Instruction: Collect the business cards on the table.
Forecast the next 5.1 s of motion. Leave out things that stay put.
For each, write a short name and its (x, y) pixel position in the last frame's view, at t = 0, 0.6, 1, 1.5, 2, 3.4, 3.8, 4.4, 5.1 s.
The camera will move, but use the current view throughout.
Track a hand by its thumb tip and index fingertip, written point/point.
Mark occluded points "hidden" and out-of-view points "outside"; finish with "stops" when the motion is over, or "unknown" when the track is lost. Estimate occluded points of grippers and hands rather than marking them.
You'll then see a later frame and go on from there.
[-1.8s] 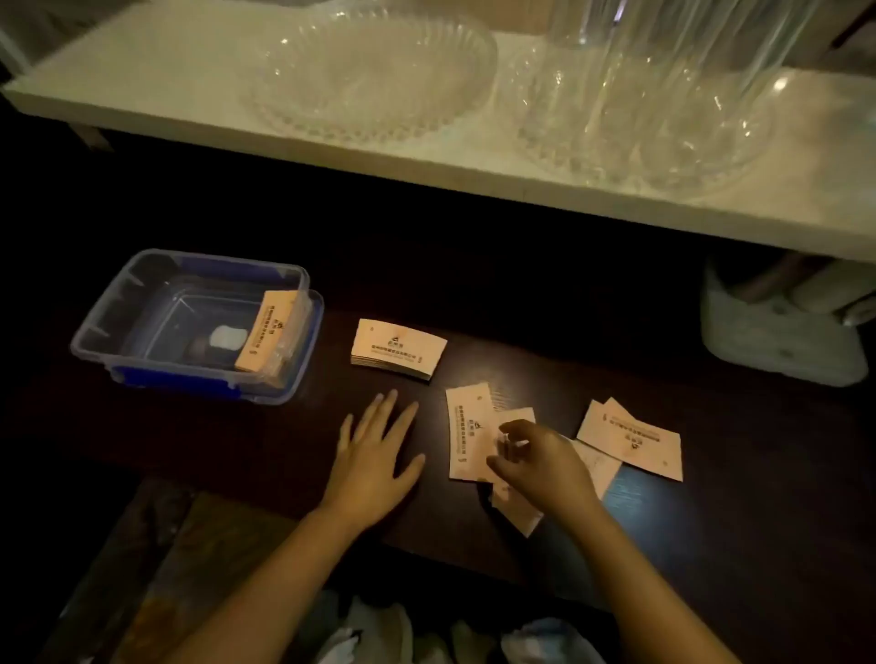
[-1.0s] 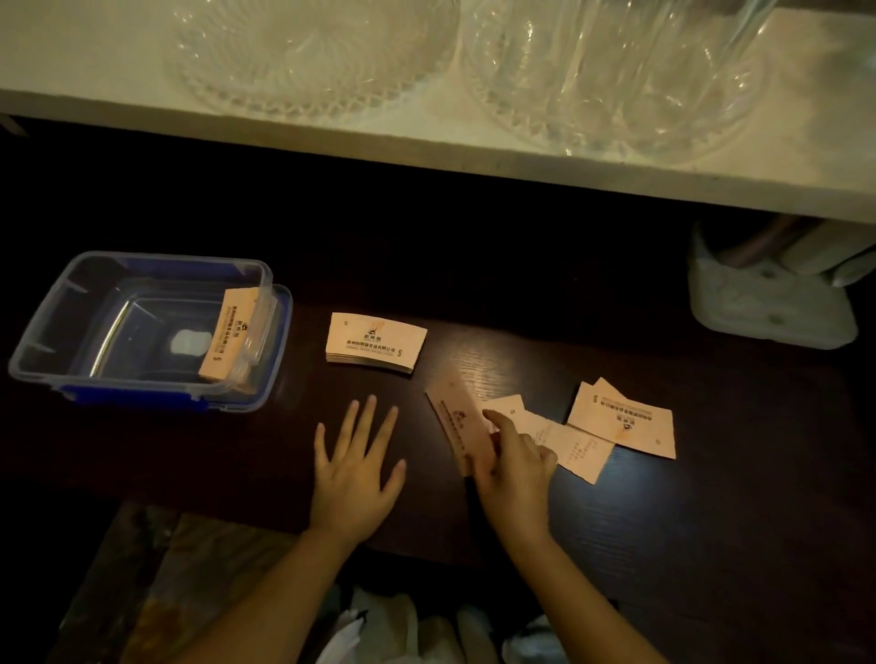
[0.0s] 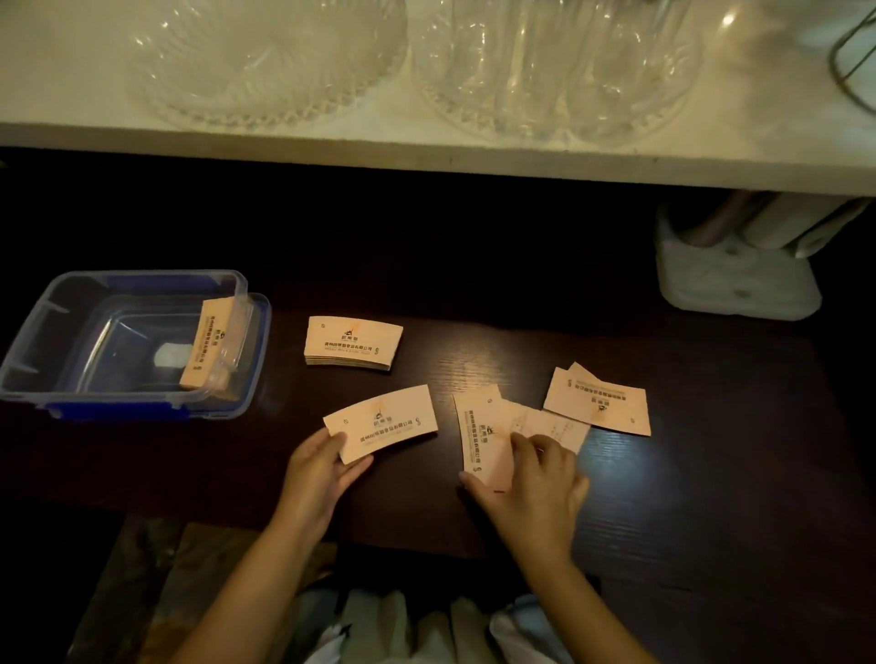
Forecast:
peach business card: (382, 422) (382, 424) (380, 410) (374, 410) (366, 409) (387, 398) (384, 397) (420, 378) (378, 387)
peach business card: (485, 435) (450, 430) (398, 439) (394, 440) (390, 435) (407, 411) (404, 408) (438, 393) (400, 399)
peach business card: (521, 441) (521, 441) (521, 441) (506, 479) (563, 462) (449, 466) (453, 456) (456, 475) hidden
peach business card: (598, 403) (598, 403) (598, 403) (598, 403) (598, 403) (598, 402) (591, 413) (468, 426) (423, 426)
left hand: (343, 433)/(350, 419) (359, 431)/(370, 416) (355, 437)/(360, 418) (351, 441)/(353, 419) (347, 441)/(351, 425) (383, 442)/(380, 412) (384, 439)/(380, 412) (419, 427)/(416, 399) (384, 432)/(377, 404)
right hand: (465, 480)/(514, 439) (493, 438)/(484, 409) (555, 443)/(576, 408) (480, 524)/(496, 480) (587, 425)/(577, 412) (564, 411)/(574, 387) (610, 411)/(619, 392) (479, 451)/(477, 459) (564, 465)/(566, 429)

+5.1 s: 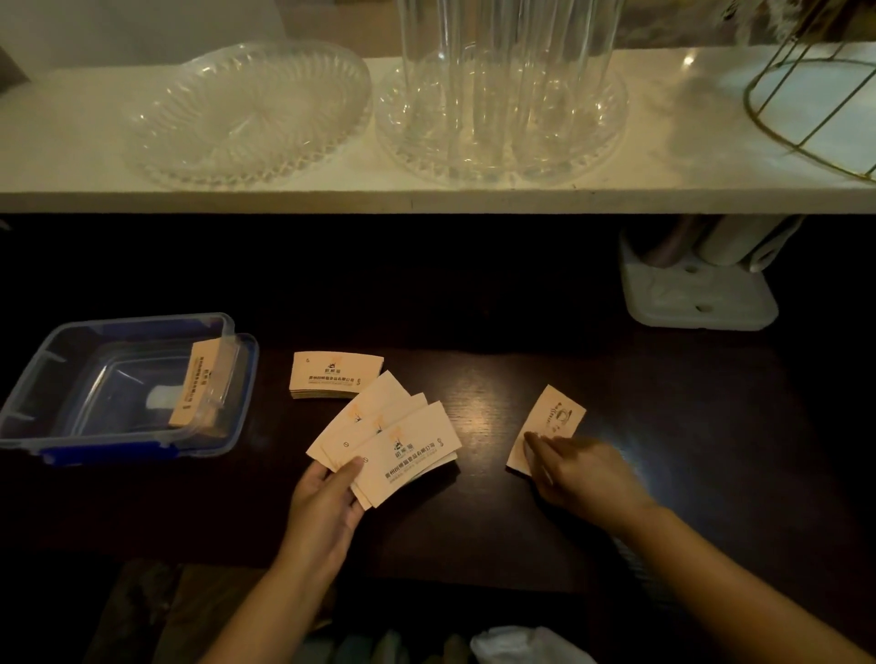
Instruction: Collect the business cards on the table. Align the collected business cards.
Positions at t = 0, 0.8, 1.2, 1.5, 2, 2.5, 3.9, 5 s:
peach business card: (404, 452) (413, 417) hidden hidden hidden hidden hidden hidden
peach business card: (546, 431) (383, 456) (374, 470) (357, 471) hidden hidden hidden hidden
stack of peach business cards: (335, 374) (335, 374) (335, 374) (335, 374) (335, 374) (332, 372) (358, 432) (327, 408)
left hand: (362, 459)/(357, 432) (354, 460)/(350, 430) (356, 472)/(356, 439) (314, 448)/(339, 450) (338, 466)/(326, 437) (291, 364)/(287, 359) (320, 409)/(325, 391) (317, 411)/(309, 393)
right hand: (541, 483)/(541, 447) (424, 463)/(448, 438) (412, 470)/(398, 389) (401, 476)/(390, 428) (396, 478)/(395, 425) (349, 363)/(378, 333) (391, 453)/(382, 383) (330, 429)/(345, 415)

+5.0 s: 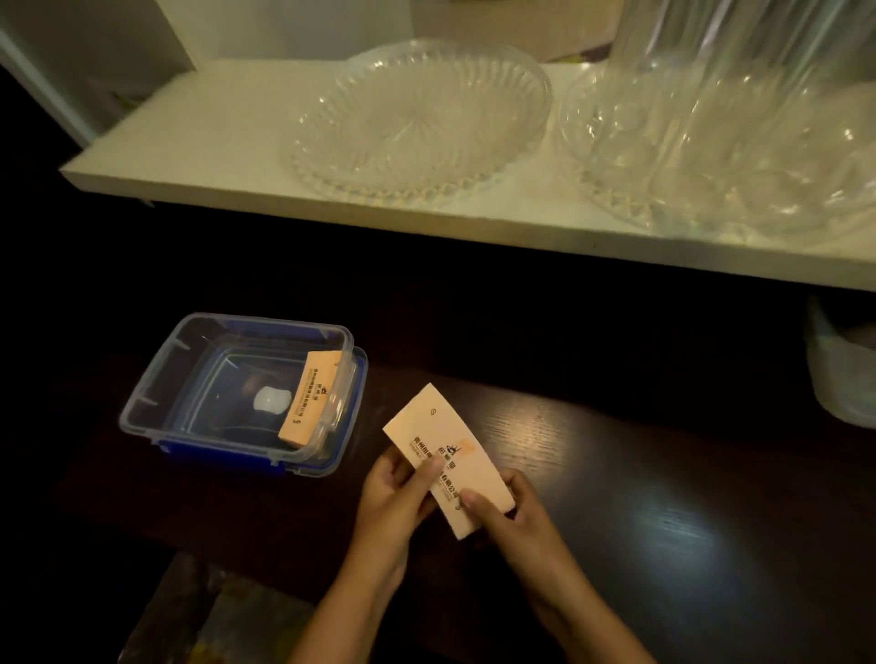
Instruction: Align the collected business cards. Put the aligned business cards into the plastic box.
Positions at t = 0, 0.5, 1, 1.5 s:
stack of peach business cards: (448, 459) (431, 481) (291, 429) (250, 377)
left hand: (442, 466)/(433, 441) (416, 477)/(410, 460) (269, 431)/(278, 421) (232, 373)/(236, 370)
right hand: (457, 492)/(471, 475) (435, 463)/(441, 447) (343, 420)/(349, 370) (287, 427)/(303, 407)

